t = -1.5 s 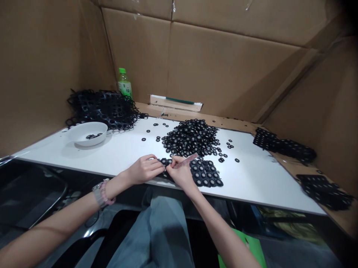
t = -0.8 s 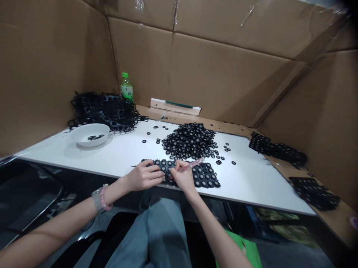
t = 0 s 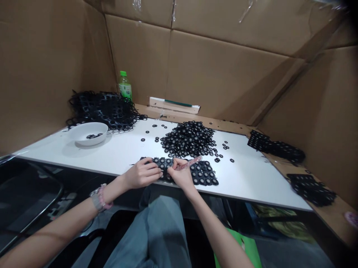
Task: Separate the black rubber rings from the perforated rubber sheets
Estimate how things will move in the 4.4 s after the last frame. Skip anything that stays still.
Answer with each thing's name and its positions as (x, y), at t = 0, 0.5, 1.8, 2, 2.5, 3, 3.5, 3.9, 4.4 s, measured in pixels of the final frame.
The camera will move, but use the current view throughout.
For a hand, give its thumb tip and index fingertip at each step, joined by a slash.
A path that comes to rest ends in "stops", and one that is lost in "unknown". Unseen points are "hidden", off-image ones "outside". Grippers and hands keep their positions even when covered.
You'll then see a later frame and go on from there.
pink patterned tweezers: (190, 163) (191, 163) (193, 150) (192, 151) (194, 151) (194, 151) (197, 151) (194, 154) (189, 156)
left hand: (160, 175)/(160, 176) (160, 175)/(160, 176) (171, 160)/(164, 163) (171, 159)/(166, 163) (170, 158)/(167, 162) (170, 159)/(166, 163) (171, 159)/(166, 163) (170, 166)/(162, 165) (170, 165)/(166, 166)
right hand: (171, 168)/(176, 170) (170, 167)/(176, 170) (177, 153)/(181, 157) (176, 154)/(180, 157) (177, 154)/(181, 157) (176, 154)/(180, 157) (178, 152)/(182, 155) (176, 159)/(181, 161) (173, 160)/(178, 164)

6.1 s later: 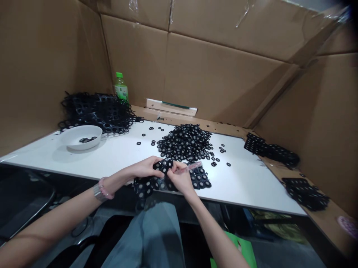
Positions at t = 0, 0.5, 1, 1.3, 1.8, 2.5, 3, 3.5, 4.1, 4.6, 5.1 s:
pink patterned tweezers: (190, 167) (193, 164) (189, 171) (189, 170) (188, 174) (213, 173) (191, 158) (194, 157) (193, 163) (187, 167) (196, 165)
left hand: (166, 176)/(167, 170) (158, 189)/(161, 188) (159, 182)/(160, 185) (159, 183)/(159, 186) (159, 184)/(160, 187) (166, 167)/(165, 166) (167, 162)/(165, 167) (167, 160)/(167, 166) (168, 168)/(164, 168) (168, 168)/(167, 165) (162, 194)/(170, 179)
right hand: (170, 170)/(176, 174) (174, 164)/(180, 168) (171, 175)/(177, 178) (171, 175)/(177, 178) (169, 176)/(176, 180) (191, 161)/(198, 173) (174, 157)/(180, 162) (176, 156)/(182, 161) (175, 162)/(181, 167) (172, 164)/(178, 169) (177, 165)/(183, 170)

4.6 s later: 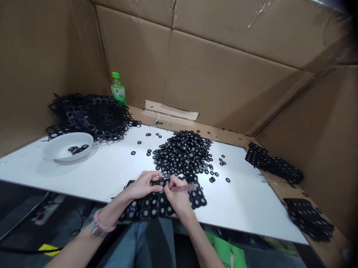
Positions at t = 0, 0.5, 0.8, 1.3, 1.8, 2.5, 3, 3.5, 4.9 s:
pink patterned tweezers: (183, 188) (193, 187) (192, 187) (191, 187) (186, 188) (188, 192) (188, 193) (195, 194) (201, 185)
left hand: (163, 187)/(162, 183) (154, 218)/(164, 201) (154, 208)/(162, 202) (154, 198)/(161, 199) (154, 198)/(161, 199) (156, 204)/(158, 206) (156, 203)/(156, 207) (159, 214)/(159, 207) (171, 185)/(168, 188)
right hand: (167, 183)/(173, 191) (172, 185)/(179, 192) (173, 187)/(180, 193) (172, 188)/(178, 194) (169, 190)/(174, 196) (170, 193)/(176, 200) (169, 194)/(175, 201) (173, 189)/(180, 198) (179, 176)/(185, 186)

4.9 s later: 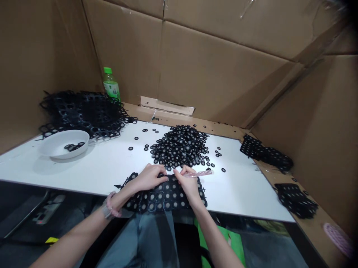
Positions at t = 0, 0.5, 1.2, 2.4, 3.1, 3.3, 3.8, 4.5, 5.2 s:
pink patterned tweezers: (197, 174) (193, 173) (199, 175) (187, 189) (198, 179) (197, 182) stops
left hand: (169, 176)/(166, 179) (168, 176)/(166, 179) (171, 181)/(165, 180) (168, 181)/(165, 172) (161, 201)/(164, 195) (159, 197)/(166, 191) (161, 188)/(165, 191) (158, 188)/(167, 188) (163, 196)/(165, 197)
right hand: (177, 167)/(182, 176) (173, 172)/(179, 178) (185, 164)/(185, 174) (171, 178)/(178, 187) (180, 170)/(185, 179) (179, 172)/(182, 183) (178, 179)/(184, 186) (176, 182)/(182, 188) (177, 184)/(184, 189)

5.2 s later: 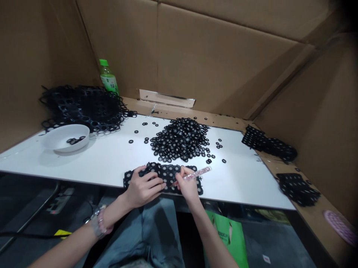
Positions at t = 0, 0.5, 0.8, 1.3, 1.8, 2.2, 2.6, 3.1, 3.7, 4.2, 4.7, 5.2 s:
pink patterned tweezers: (196, 174) (190, 175) (191, 177) (198, 162) (197, 162) (196, 163) (195, 163) (207, 164) (199, 163) (197, 163) (201, 164) (206, 164)
left hand: (163, 186)/(165, 186) (163, 185)/(164, 186) (163, 188)/(164, 188) (171, 169)/(169, 166) (171, 165)/(169, 170) (171, 165)/(169, 169) (173, 163)/(172, 168) (174, 169)/(164, 170) (173, 166)/(166, 168) (173, 165)/(167, 167) (170, 193)/(174, 179) (171, 178)/(173, 177)
right hand: (177, 174)/(183, 179) (173, 178)/(179, 182) (173, 177)/(180, 183) (182, 153)/(184, 162) (178, 161)/(182, 166) (177, 161)/(182, 167) (179, 161)/(184, 167) (187, 154)/(192, 162) (180, 160)/(186, 166) (180, 160)/(185, 167) (183, 161)/(189, 169) (188, 158)/(194, 166)

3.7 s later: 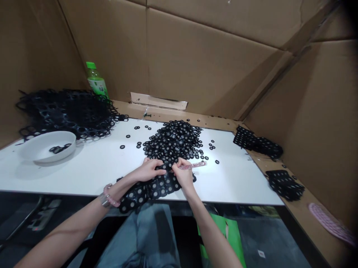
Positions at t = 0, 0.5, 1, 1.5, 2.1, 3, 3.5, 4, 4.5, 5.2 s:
black perforated rubber sheet: (156, 187) (155, 187) (157, 183) (158, 179) (160, 179) (159, 179) (158, 179) (159, 180) (159, 180) (159, 189)
pink patterned tweezers: (192, 166) (191, 166) (195, 167) (199, 166) (199, 166) (194, 166) (193, 166) (193, 165) (191, 166) (200, 173)
left hand: (167, 170)/(160, 173) (166, 170)/(161, 171) (164, 198)/(168, 184) (165, 183)/(167, 182) (166, 178)/(167, 177) (165, 174)/(165, 179) (161, 175)/(165, 176) (167, 179)/(169, 182) (167, 178)/(166, 181) (168, 214)/(165, 201)
right hand: (174, 164)/(179, 170) (174, 164)/(179, 170) (176, 165)/(183, 172) (182, 161)/(188, 169) (181, 162)/(187, 169) (176, 167)/(181, 172) (176, 167)/(182, 172) (177, 167)/(182, 174) (174, 169)/(180, 176) (179, 172)/(186, 181)

